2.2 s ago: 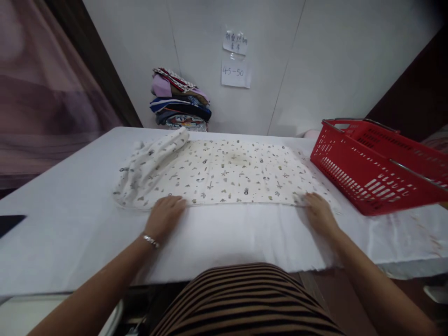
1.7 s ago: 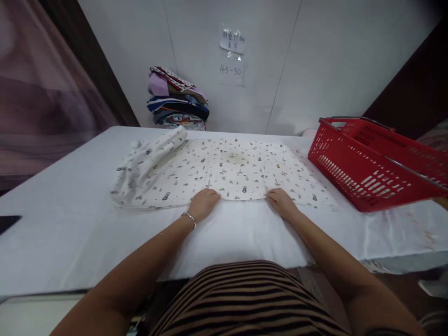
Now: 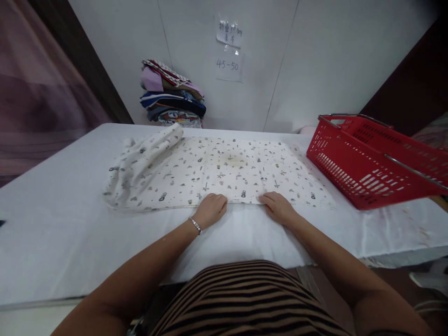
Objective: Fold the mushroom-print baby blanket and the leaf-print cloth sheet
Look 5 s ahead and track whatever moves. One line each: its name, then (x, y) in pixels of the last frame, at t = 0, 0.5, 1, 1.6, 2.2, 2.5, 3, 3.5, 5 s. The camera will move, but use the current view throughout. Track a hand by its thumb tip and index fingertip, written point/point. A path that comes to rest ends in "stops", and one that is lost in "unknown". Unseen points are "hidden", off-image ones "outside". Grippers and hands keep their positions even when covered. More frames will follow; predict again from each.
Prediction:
left hand: (225, 203)/(225, 206) (228, 206)/(231, 203) (233, 205)/(238, 204) (238, 203)/(242, 204) (240, 205)/(244, 206) (240, 206)/(245, 206) (241, 207)/(245, 207) (241, 207)/(245, 207) (243, 215)/(246, 216)

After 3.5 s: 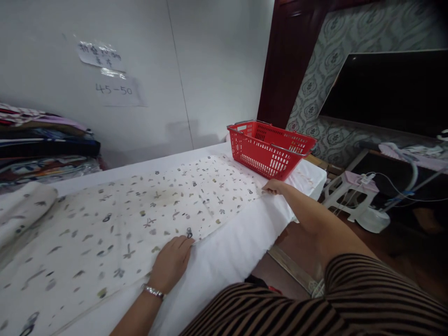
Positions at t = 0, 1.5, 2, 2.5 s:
white printed baby blanket: (130, 222) (137, 228) (168, 218) (147, 237)
left hand: (188, 247)/(194, 243) (195, 255)/(199, 253) (200, 258)/(203, 252) (146, 290)/(150, 283)

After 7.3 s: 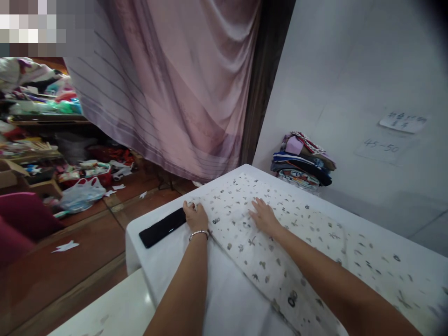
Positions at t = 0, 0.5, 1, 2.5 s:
white printed baby blanket: (311, 230) (320, 251) (303, 244) (281, 216)
left hand: (201, 204)/(186, 200) (199, 203)/(189, 199) (197, 205)/(188, 198) (194, 197)/(197, 196)
right hand: (249, 217)/(250, 207) (234, 259)/(236, 237) (230, 267)/(231, 245) (199, 194)/(197, 195)

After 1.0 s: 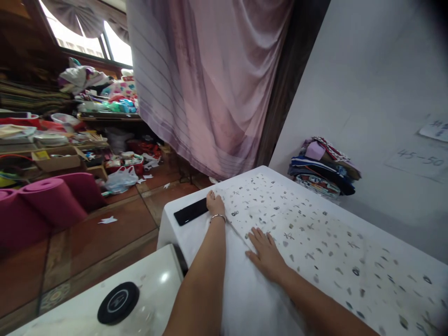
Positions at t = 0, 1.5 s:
white printed baby blanket: (318, 243) (298, 213)
right hand: (247, 252)/(248, 234) (222, 186)/(221, 187)

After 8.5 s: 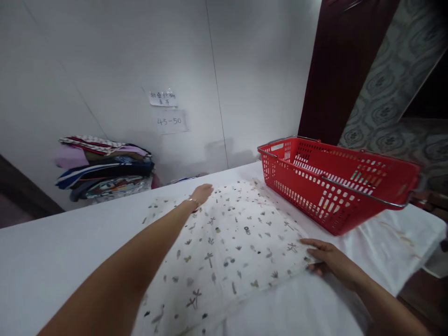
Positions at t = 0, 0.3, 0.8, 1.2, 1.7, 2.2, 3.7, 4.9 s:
white printed baby blanket: (231, 238) (212, 246) (204, 249) (209, 243) (208, 243) (212, 249) (209, 259) (213, 257)
right hand: (306, 249)/(300, 240) (307, 248)/(305, 235) (306, 237)/(310, 234) (312, 241)/(311, 239) (313, 245)/(317, 248) unknown

